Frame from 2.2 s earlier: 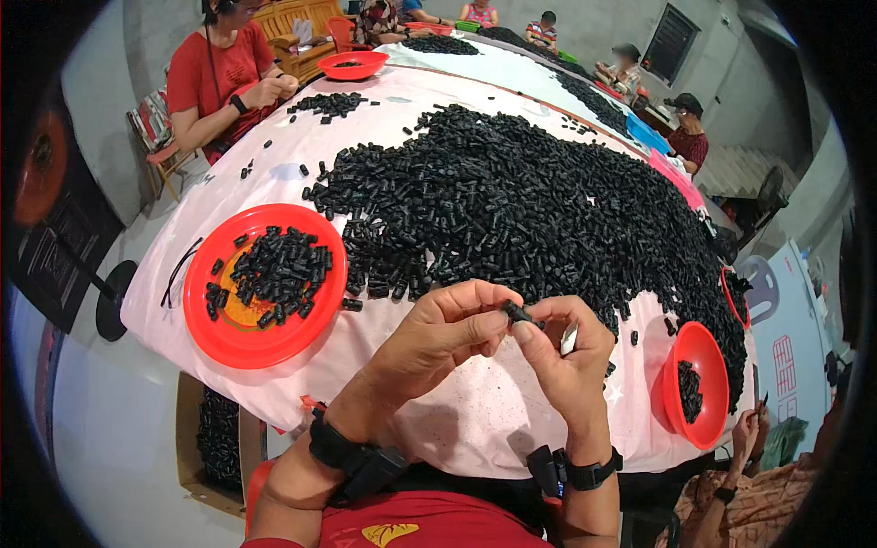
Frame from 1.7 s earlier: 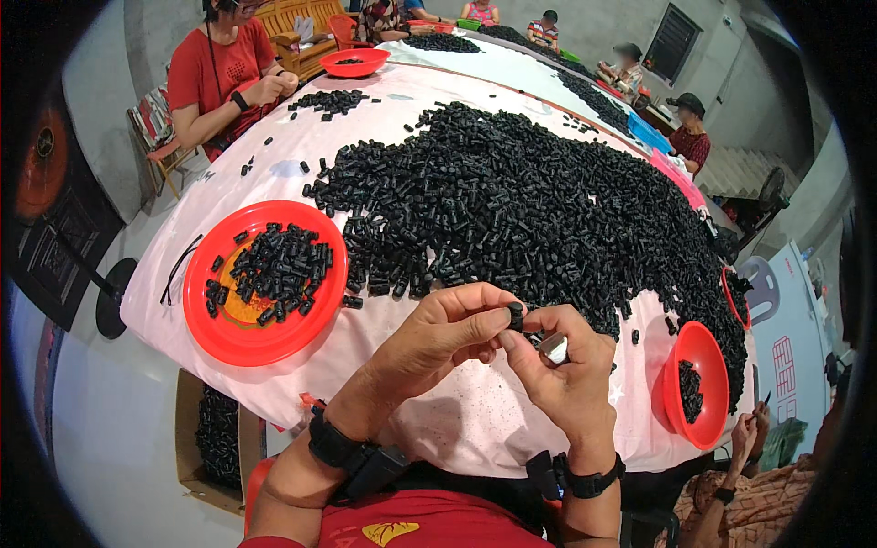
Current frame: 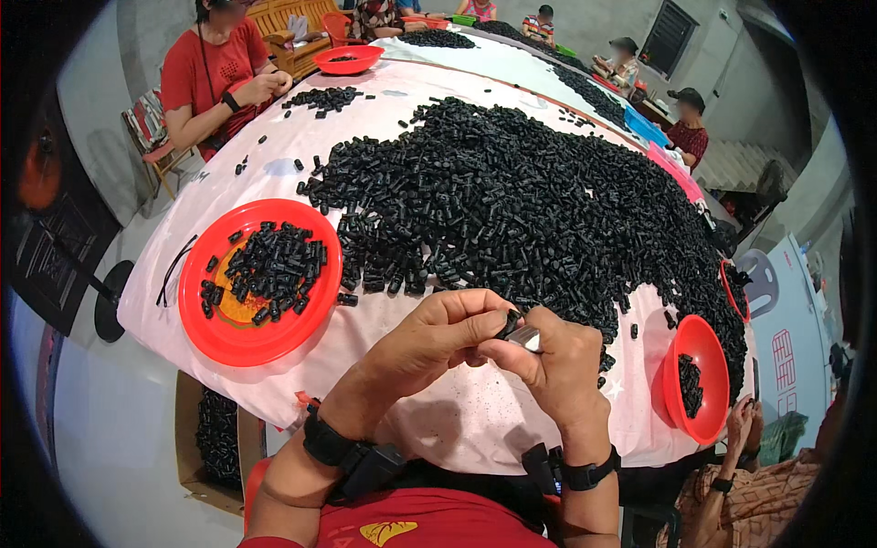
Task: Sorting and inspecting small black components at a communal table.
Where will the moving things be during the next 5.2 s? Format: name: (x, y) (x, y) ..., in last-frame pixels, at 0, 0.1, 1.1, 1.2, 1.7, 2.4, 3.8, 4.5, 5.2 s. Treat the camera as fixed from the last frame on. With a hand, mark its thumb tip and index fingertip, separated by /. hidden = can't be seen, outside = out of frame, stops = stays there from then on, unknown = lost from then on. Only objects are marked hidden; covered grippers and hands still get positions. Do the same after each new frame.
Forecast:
small metal trimming blade: (526, 337) (531, 336) (554, 340) (560, 332) (588, 310) (505, 328) (562, 317) (556, 330) (545, 334)
small black plastic component: (508, 325) (510, 326) (518, 322) (519, 320) (320, 206) hidden hidden hidden hidden
left hand: (501, 317)/(517, 319) (503, 315)/(518, 320) (499, 312)/(509, 325) (502, 314)/(510, 326) (302, 198)/(329, 193) unknown
right hand: (477, 353)/(527, 342) (479, 353)/(529, 340) (497, 331)/(517, 311) (502, 328)/(514, 311) (556, 289)/(549, 303) (494, 336)/(504, 321) (526, 307)/(515, 318) (507, 337)/(529, 323) (493, 353)/(538, 330)

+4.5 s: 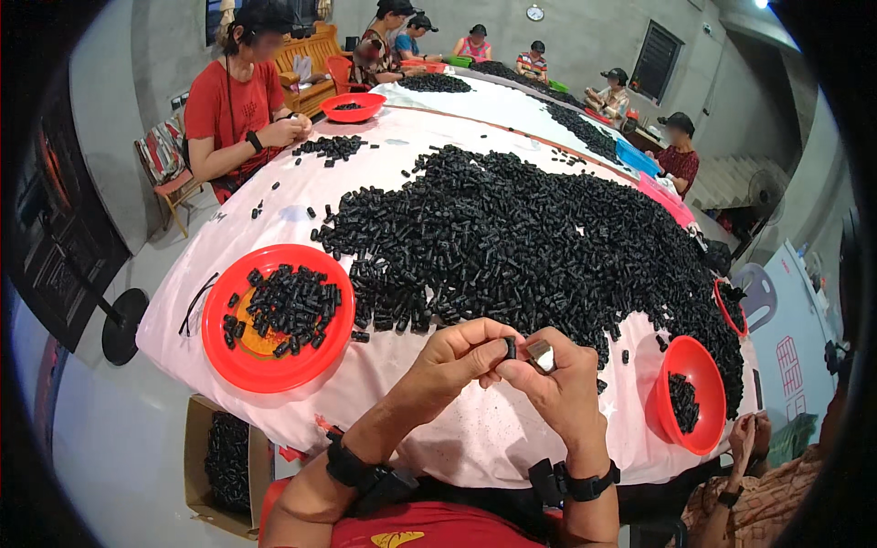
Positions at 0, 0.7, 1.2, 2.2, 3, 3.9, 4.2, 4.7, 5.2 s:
small metal trimming blade: (541, 356) (532, 361) (562, 351) (562, 354) (537, 355) (531, 357) (530, 358) (527, 361) (523, 360)
right hand: (498, 364)/(518, 352) (487, 378)/(527, 357) (526, 341)/(523, 338) (525, 344)/(517, 333) (495, 378)/(531, 360) stops

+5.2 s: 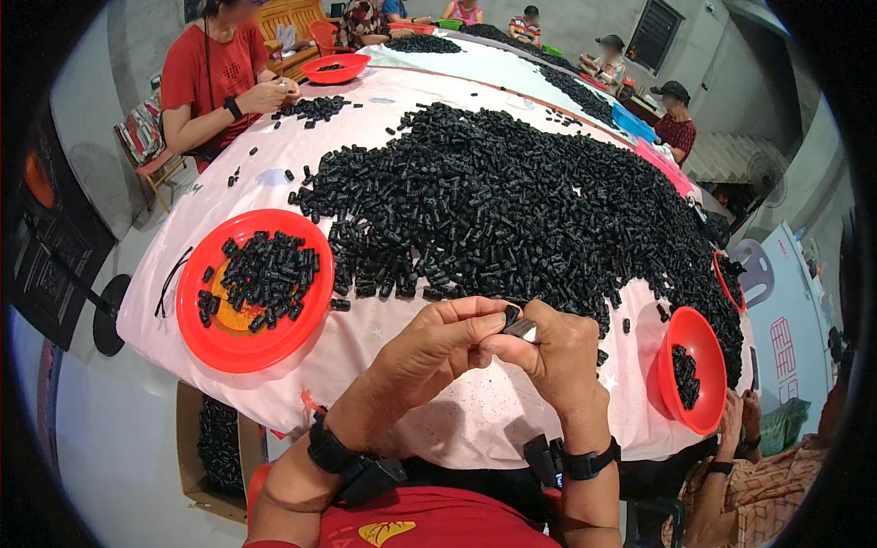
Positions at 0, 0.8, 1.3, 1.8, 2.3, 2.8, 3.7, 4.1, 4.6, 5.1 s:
small metal trimming blade: (522, 330) (545, 334) (531, 324) (529, 324) (526, 326) (526, 327) (534, 327) (553, 320) (525, 327) (522, 326)
right hand: (483, 348)/(524, 329) (505, 323)/(518, 315) (484, 344)/(524, 324) (480, 348)/(526, 330) (481, 345)/(517, 326) (481, 345)/(518, 328) (489, 332)/(512, 310) (511, 308)/(510, 304) (473, 352)/(515, 327) (478, 346)/(516, 331)

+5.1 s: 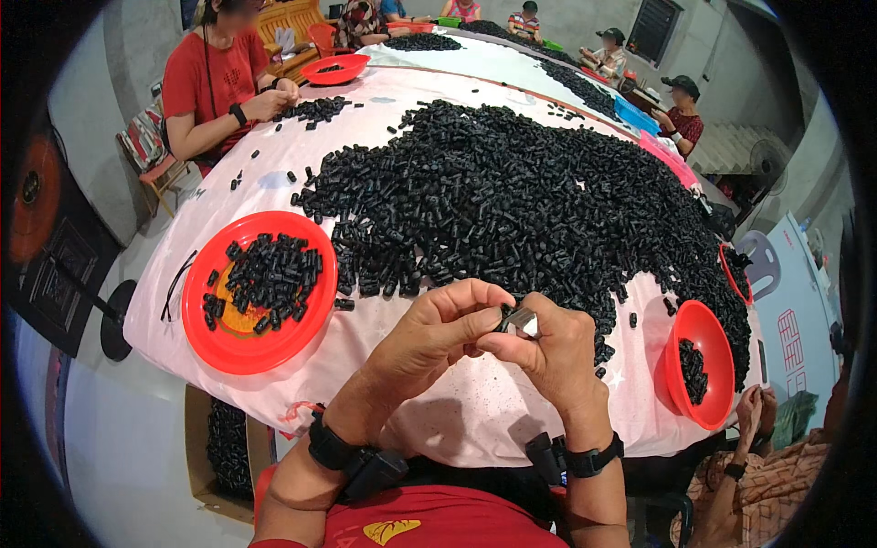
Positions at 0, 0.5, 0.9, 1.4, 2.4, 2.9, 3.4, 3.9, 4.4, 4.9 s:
small metal trimming blade: (523, 322) (522, 324) (536, 324) (537, 317) (523, 310) (526, 302) (538, 316) (558, 315) stops
small black plastic component: (504, 316) (506, 315) (504, 308) (491, 313) (254, 252) hidden hidden hidden hidden hidden
small black plastic component: hidden hidden hidden hidden (514, 311) (503, 373) stops
left hand: (491, 313)/(508, 303) (492, 315)/(507, 303) (484, 307)/(498, 294) (483, 306)/(491, 292) (246, 240)/(261, 233) (406, 256)/(418, 251) (496, 313)/(509, 304) (486, 305)/(499, 299) (496, 315)/(502, 303) (490, 309)/(506, 309)
right hand: (479, 344)/(519, 328) (480, 341)/(517, 327) (492, 318)/(507, 307) (495, 308)/(492, 299) (512, 322)/(535, 305) (517, 309)/(529, 315) (497, 328)/(505, 322) (513, 314)/(514, 299) (515, 309)/(511, 297) (518, 304)/(514, 295)

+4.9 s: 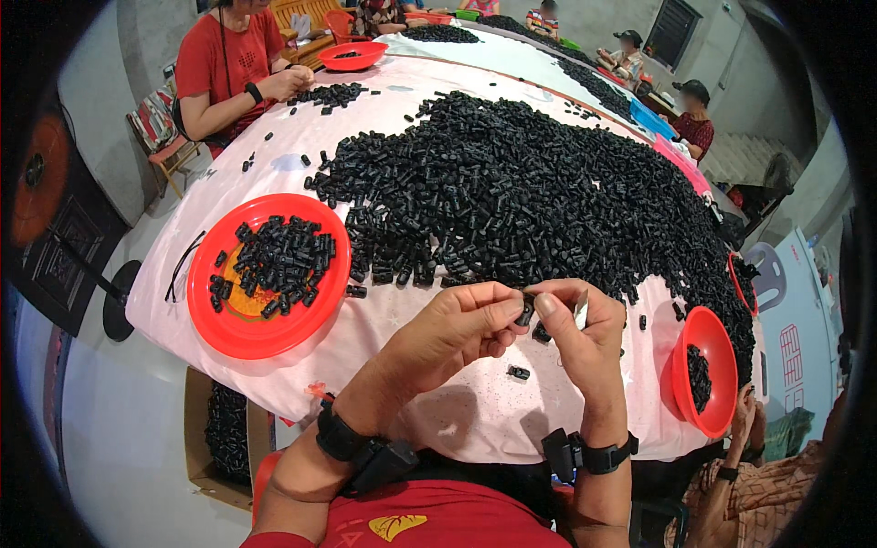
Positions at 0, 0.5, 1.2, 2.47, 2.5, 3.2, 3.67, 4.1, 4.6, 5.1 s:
small metal trimming blade: (581, 310) (582, 313) (550, 316) (549, 318) (549, 317) (546, 317) (568, 317) (576, 315) (558, 326) (547, 313)
small black plastic component: (525, 310) (525, 311) (529, 308) (530, 311) (530, 310) (529, 308) (524, 306) (524, 292) (516, 294) (524, 309)
left hand: (510, 302)/(525, 303) (516, 306)/(535, 306) (511, 303)/(530, 304) (511, 306)/(528, 306) (511, 305)/(528, 306) (511, 301)/(525, 304) (511, 302)/(524, 306) (509, 291)/(524, 281) (505, 292)/(525, 291) (514, 304)/(535, 299)
right hand: (538, 299)/(534, 290) (534, 305)/(530, 293) (505, 337)/(546, 320) (504, 338)/(546, 322) (503, 338)/(546, 322) (501, 333)/(548, 322) (520, 316)/(543, 302) (532, 304)/(541, 297) (512, 318)/(538, 308) (501, 333)/(541, 317)

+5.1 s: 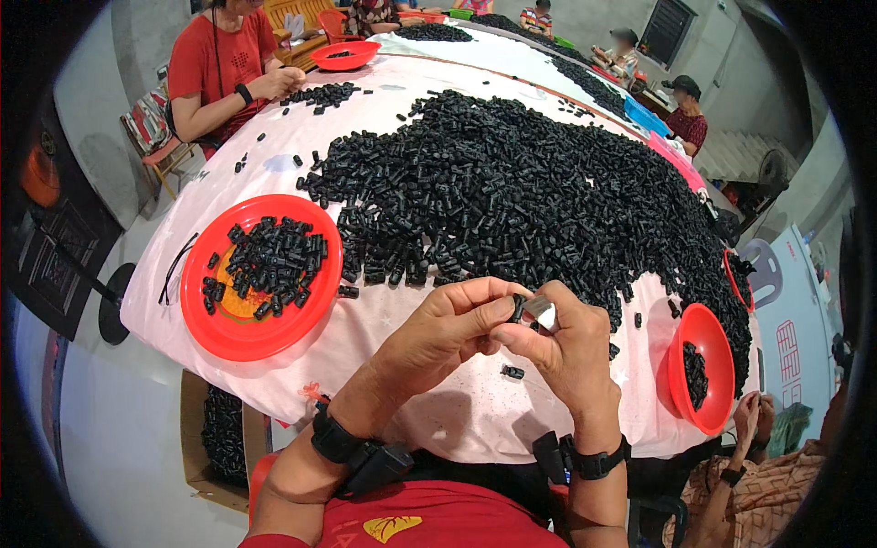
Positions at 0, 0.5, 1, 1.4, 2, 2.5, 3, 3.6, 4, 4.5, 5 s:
small metal trimming blade: (540, 312) (538, 316) (535, 318) (534, 319) (537, 318) (534, 318) (560, 317) (566, 310) (552, 319) (539, 316) (538, 318)
left hand: (506, 304)/(528, 298) (507, 306)/(528, 300) (507, 306)/(526, 301) (508, 308)/(524, 303) (507, 310)/(524, 306) (505, 309)/(522, 305) (498, 299)/(518, 291) (502, 290)/(514, 277) (502, 300)/(519, 294) (511, 307)/(527, 306) (508, 314)/(527, 308)
right hand: (493, 332)/(534, 316) (491, 336)/(533, 316) (490, 334)/(530, 321) (490, 335)/(527, 322) (492, 336)/(536, 324) (490, 336)/(531, 321) (510, 319)/(532, 293) (527, 296)/(523, 289) (506, 322)/(526, 315) (490, 343)/(530, 319) (491, 343)/(530, 321)

